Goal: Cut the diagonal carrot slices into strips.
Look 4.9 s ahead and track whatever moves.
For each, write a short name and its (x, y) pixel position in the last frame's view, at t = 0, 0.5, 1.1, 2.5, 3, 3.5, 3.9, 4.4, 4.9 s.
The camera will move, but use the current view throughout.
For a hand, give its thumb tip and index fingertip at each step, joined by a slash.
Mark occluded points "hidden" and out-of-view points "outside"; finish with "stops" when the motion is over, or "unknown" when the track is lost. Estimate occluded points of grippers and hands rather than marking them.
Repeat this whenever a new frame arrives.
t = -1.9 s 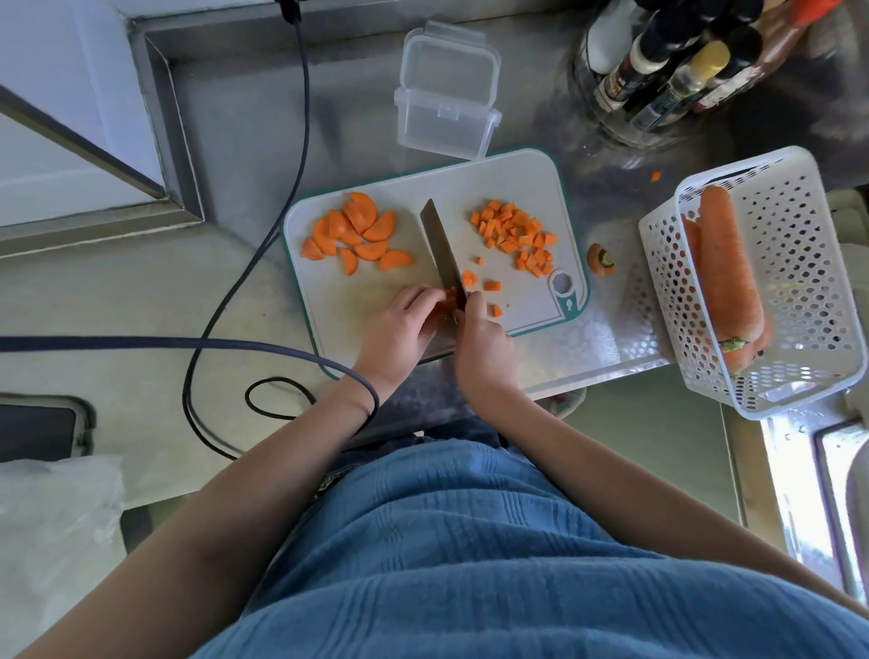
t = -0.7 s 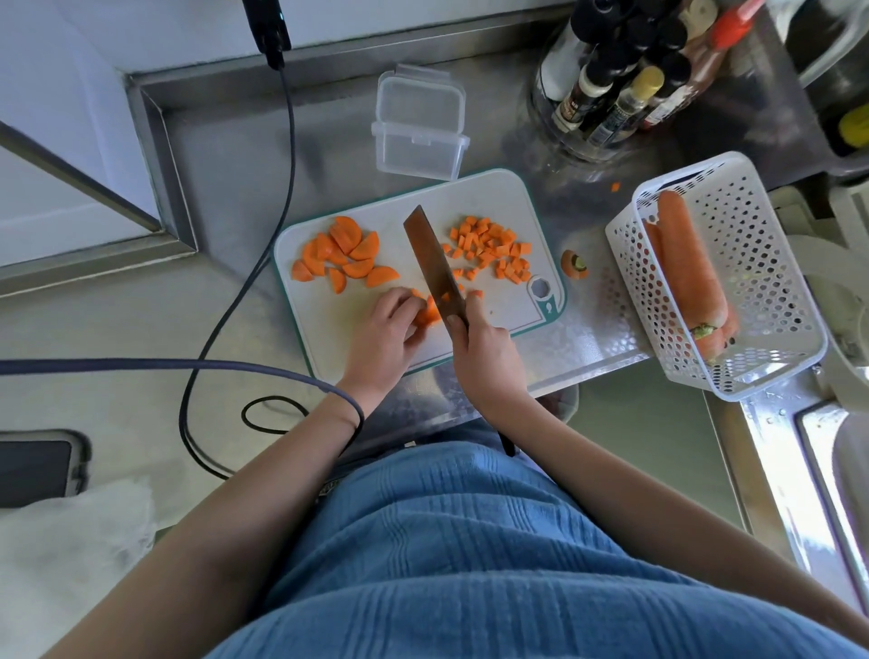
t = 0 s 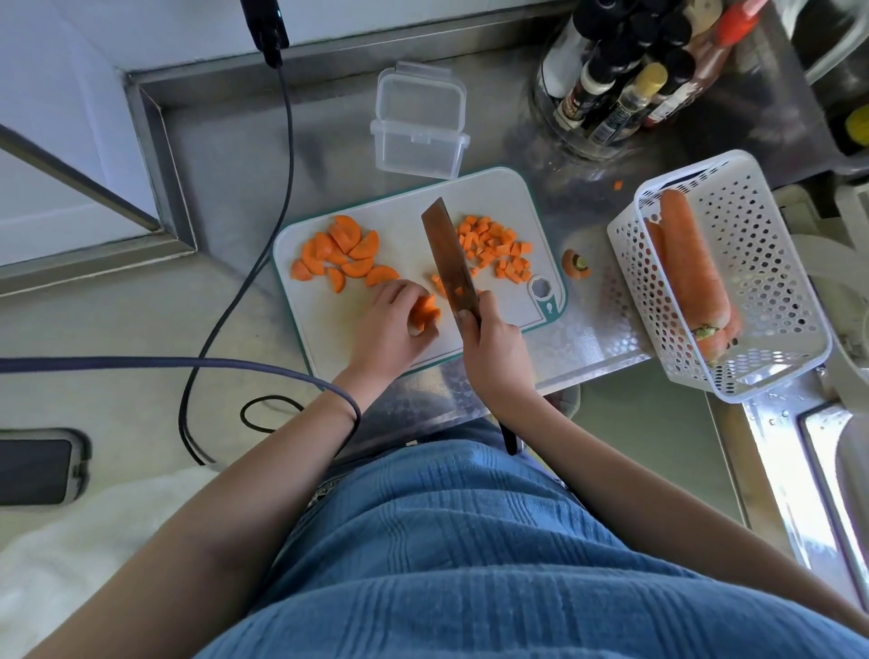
kitchen knife with black handle: (455, 272) (437, 276) (431, 271) (439, 275) (433, 278) (436, 273) (460, 271) (461, 266) (461, 278)
bunch of carrot strips: (425, 310) (423, 311) (425, 309) (432, 308) (431, 310) (433, 302) (456, 301) (459, 295) (446, 308)
left hand: (430, 322)/(423, 305) (421, 327)/(418, 308) (418, 323)/(418, 314) (426, 321)/(419, 323) (417, 329)/(416, 325) (432, 325)/(420, 286) (425, 316)/(422, 303) (440, 349)/(434, 330) (455, 311)/(442, 306)
right hand: (465, 310)/(468, 311) (450, 314)/(457, 308) (451, 322)/(450, 309) (457, 322)/(459, 314) (460, 335)/(457, 316) (451, 313)/(457, 310) (475, 311)/(478, 309) (478, 299)/(487, 305) (473, 315)/(475, 303)

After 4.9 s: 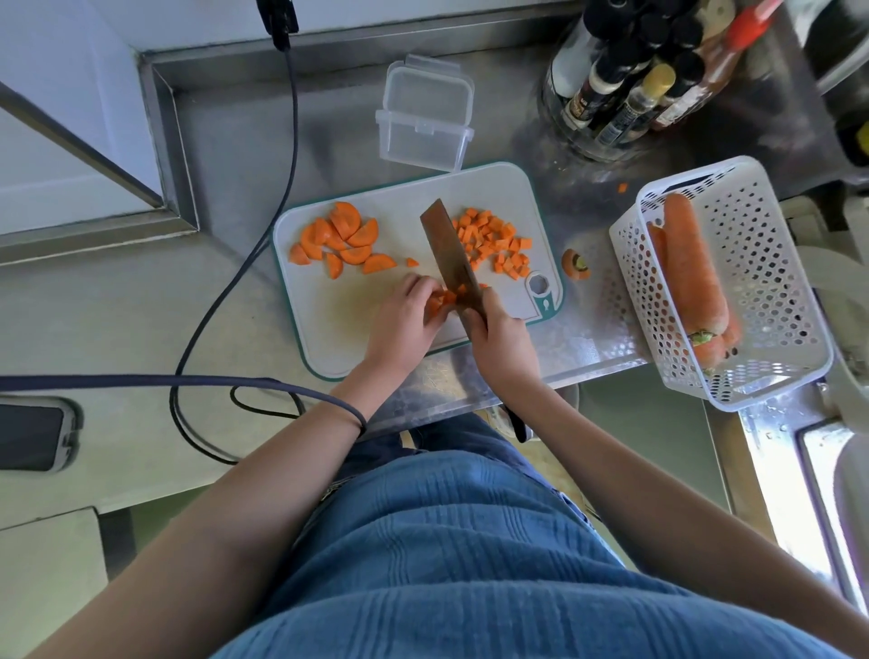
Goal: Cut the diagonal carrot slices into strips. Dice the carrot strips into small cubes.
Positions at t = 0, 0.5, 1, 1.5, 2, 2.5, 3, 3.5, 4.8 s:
kitchen knife with black handle: (458, 270) (474, 265) (507, 282) (452, 307) (471, 259) (559, 242) (545, 235) (522, 230) (500, 226)
bunch of carrot strips: (441, 300) (436, 294) (450, 280) (459, 277) hidden hidden hidden hidden hidden
pile of diced carrot: (494, 242) (494, 242) (494, 242) (494, 242) (503, 225) (475, 214) stops
left hand: (450, 303)/(437, 297) (421, 300)/(413, 276) (444, 290)/(432, 255) (392, 322)/(385, 309) (388, 322)/(381, 308) (386, 315)/(378, 299) (373, 275)/(366, 237) (375, 236)/(364, 223) (334, 229)/(340, 223)
right hand: (468, 308)/(470, 297) (481, 302)/(485, 312) (510, 313)/(513, 326) (479, 326)/(482, 326) (499, 275)/(503, 280) (563, 284)/(562, 274) (552, 266)/(553, 269) (526, 263)/(531, 278) (508, 252)/(510, 260)

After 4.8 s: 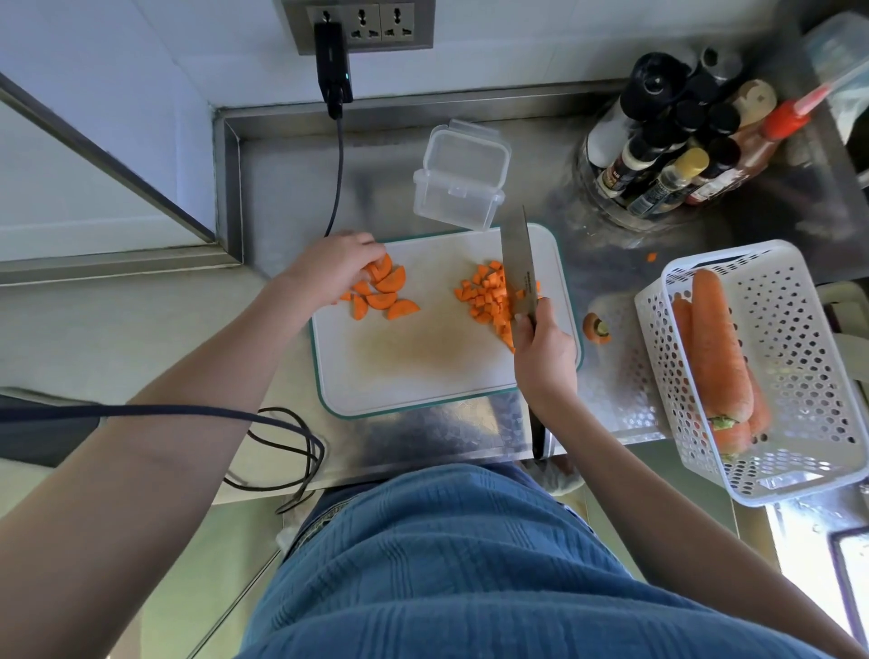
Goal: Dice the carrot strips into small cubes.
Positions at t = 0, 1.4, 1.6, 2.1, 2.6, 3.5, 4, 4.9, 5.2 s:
kitchen knife with black handle: (521, 287) (505, 282) stops
half-moon carrot slice: (365, 257) (413, 350) (407, 348) (407, 348) (407, 347) (409, 347) (408, 347) hidden hidden
half-moon carrot slice: (402, 308) (402, 308) (402, 309) (407, 341) (405, 342) (409, 346) (407, 344) hidden hidden
half-moon carrot slice: (380, 300) (380, 300) (380, 300) (380, 300) (380, 300) (380, 300) (380, 300) (409, 344) (408, 346)
left hand: (363, 274)/(370, 268) (413, 346)/(403, 324) (402, 323)/(401, 294) (410, 352)/(415, 327) (409, 353)/(403, 340) (400, 361)/(402, 338) (367, 305)/(372, 286) (410, 355)/(404, 338) (403, 363)/(400, 341)
right hand: (527, 313)/(529, 320) (511, 311)/(515, 314) (512, 310)/(515, 318) (513, 314)/(516, 323) (510, 319)/(513, 328) (508, 319)/(512, 327) (511, 321)/(511, 330) (505, 319)/(507, 330) (504, 315)/(507, 326)

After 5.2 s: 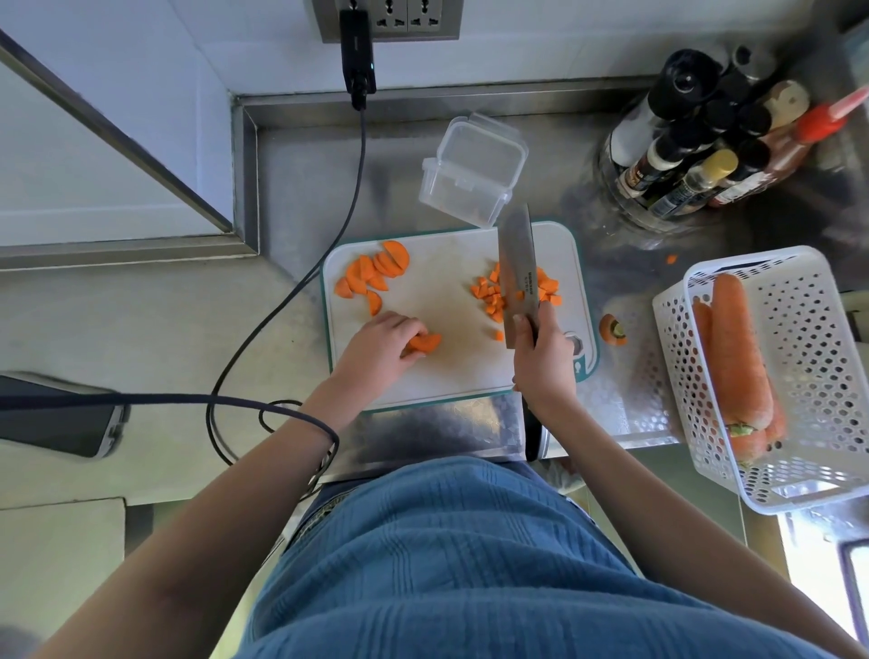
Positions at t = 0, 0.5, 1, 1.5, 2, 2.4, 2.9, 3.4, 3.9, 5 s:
kitchen knife with black handle: (520, 285) (526, 274) (526, 271) (525, 293) (526, 294) (525, 299) (536, 314) (486, 315) (455, 323) (450, 311)
half-moon carrot slice: (396, 253) (401, 258) (395, 271) (428, 336) (428, 342) hidden hidden hidden hidden hidden
stack of cut carrot slices: hidden hidden hidden hidden (428, 343) (426, 342) (454, 349) (450, 342) stops
left hand: (417, 359)/(415, 337) (410, 265)/(401, 234) (409, 275)/(400, 260) (436, 352)/(423, 342) (428, 359)/(425, 335) (416, 352)/(429, 316) (430, 339)/(468, 328) (428, 363)/(438, 312) (447, 370)/(439, 335) (435, 333)/(429, 356)
right hand: (522, 315)/(525, 326) (530, 306)/(531, 318) (529, 303)/(533, 314) (530, 323)/(531, 330) (529, 325)/(531, 331) (530, 331)/(533, 344) (542, 346)/(548, 363) (495, 352)/(499, 360) (481, 383)/(477, 368) (462, 354)/(463, 361)

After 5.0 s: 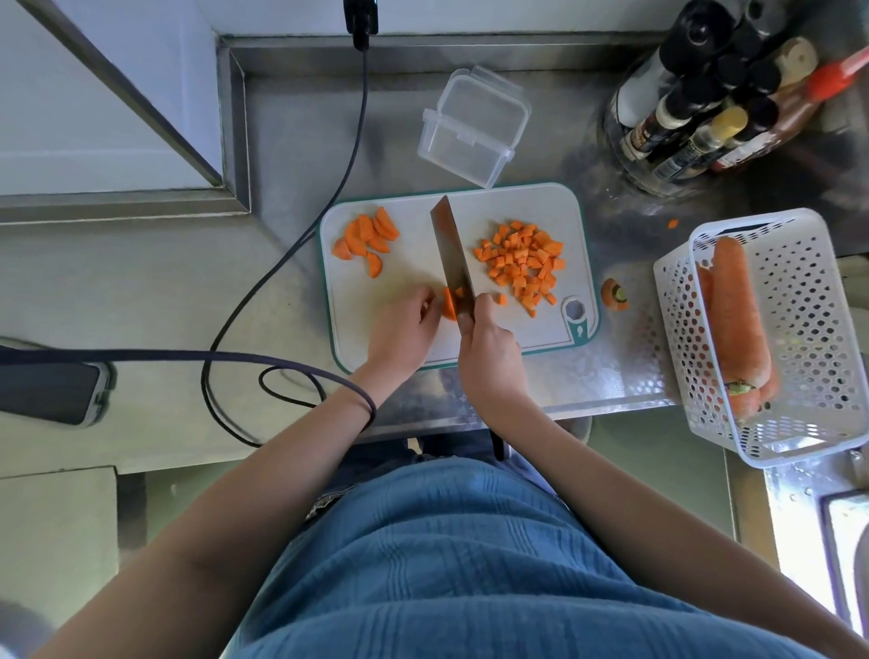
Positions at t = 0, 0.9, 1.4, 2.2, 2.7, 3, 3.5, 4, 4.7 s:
kitchen knife with black handle: (456, 270) (445, 273) (487, 271) (512, 285) (503, 276) (510, 278) (482, 276) (478, 279) (454, 273)
stack of cut carrot slices: (451, 303) (448, 301) (458, 302) (448, 313) (456, 323) (463, 320) (447, 315) stops
left hand: (439, 296)/(433, 318) (439, 297)/(440, 317) (438, 290)/(441, 316) (448, 329)/(447, 300) (467, 346)/(461, 311) (460, 350)/(455, 337) (430, 330)/(429, 318) (438, 332)/(440, 298) (434, 332)/(445, 299)
right hand: (468, 315)/(469, 322) (468, 340)/(465, 314) (497, 297)/(502, 309) (521, 311)/(525, 318) (510, 313)/(518, 314) (518, 316)/(526, 315) (492, 315)/(498, 324) (485, 318)/(493, 320) (477, 342)/(473, 319)

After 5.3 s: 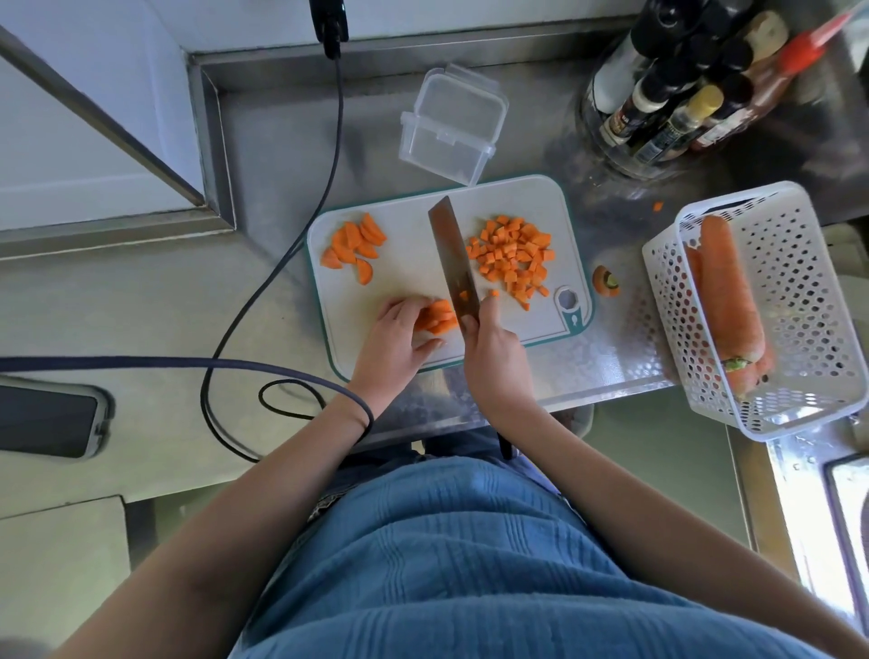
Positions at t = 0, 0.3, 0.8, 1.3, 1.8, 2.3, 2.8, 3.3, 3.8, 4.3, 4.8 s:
kitchen knife with black handle: (458, 272) (446, 278) (439, 278) (451, 276) (437, 279) (430, 281) (440, 282) (428, 283) (455, 279) (426, 282) (421, 285)
left hand: (438, 338)/(429, 305) (437, 332)/(428, 310) (432, 333)/(428, 311) (431, 338)/(418, 306) (432, 327)/(426, 304) (429, 328)/(426, 310) (418, 334)/(413, 318) (418, 332)/(409, 328) (425, 332)/(413, 327) (420, 328)/(416, 325) (418, 331)/(412, 328)
right hand: (467, 313)/(476, 312) (461, 323)/(465, 328) (471, 344)/(464, 316) (464, 316)/(470, 315) (459, 329)/(458, 317) (460, 341)/(459, 316) (452, 324)/(460, 329) (455, 345)/(454, 317) (471, 326)/(474, 324) (444, 325)/(452, 312) (460, 349)/(453, 316)

